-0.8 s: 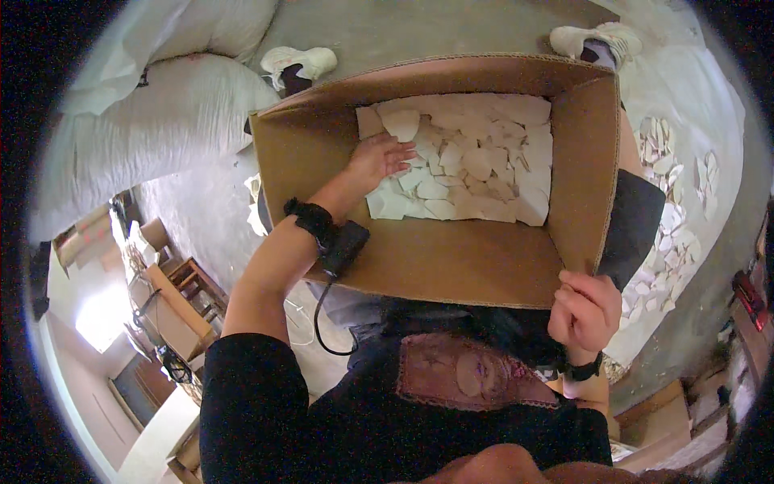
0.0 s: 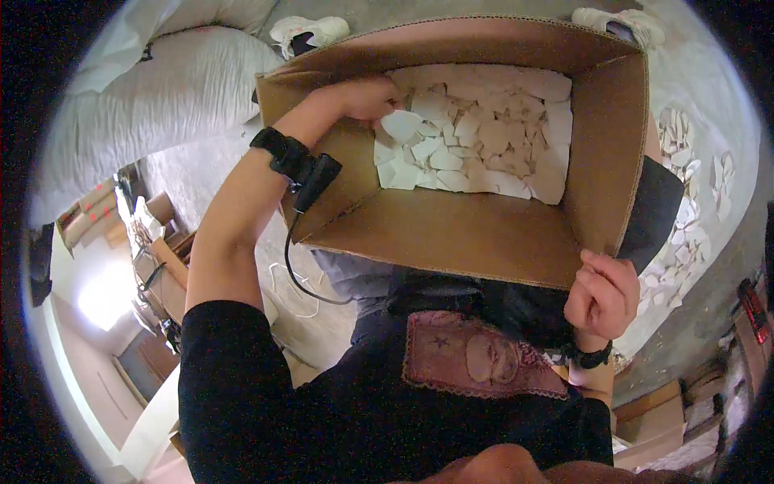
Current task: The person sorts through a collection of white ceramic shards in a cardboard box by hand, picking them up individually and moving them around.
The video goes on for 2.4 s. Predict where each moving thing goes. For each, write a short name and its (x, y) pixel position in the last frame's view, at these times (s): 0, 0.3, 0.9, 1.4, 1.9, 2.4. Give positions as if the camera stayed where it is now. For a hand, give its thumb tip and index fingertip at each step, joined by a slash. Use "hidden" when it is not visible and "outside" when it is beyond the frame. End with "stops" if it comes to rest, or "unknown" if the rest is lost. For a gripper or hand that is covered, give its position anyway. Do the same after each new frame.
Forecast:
white ceramic shard: (400, 126) (398, 141) (405, 173) stops
left hand: (392, 109)/(392, 112) (396, 128)/(406, 129) (406, 162)/(413, 161) (399, 163)/(404, 163) (394, 166)/(400, 165) (408, 161)/(411, 153)

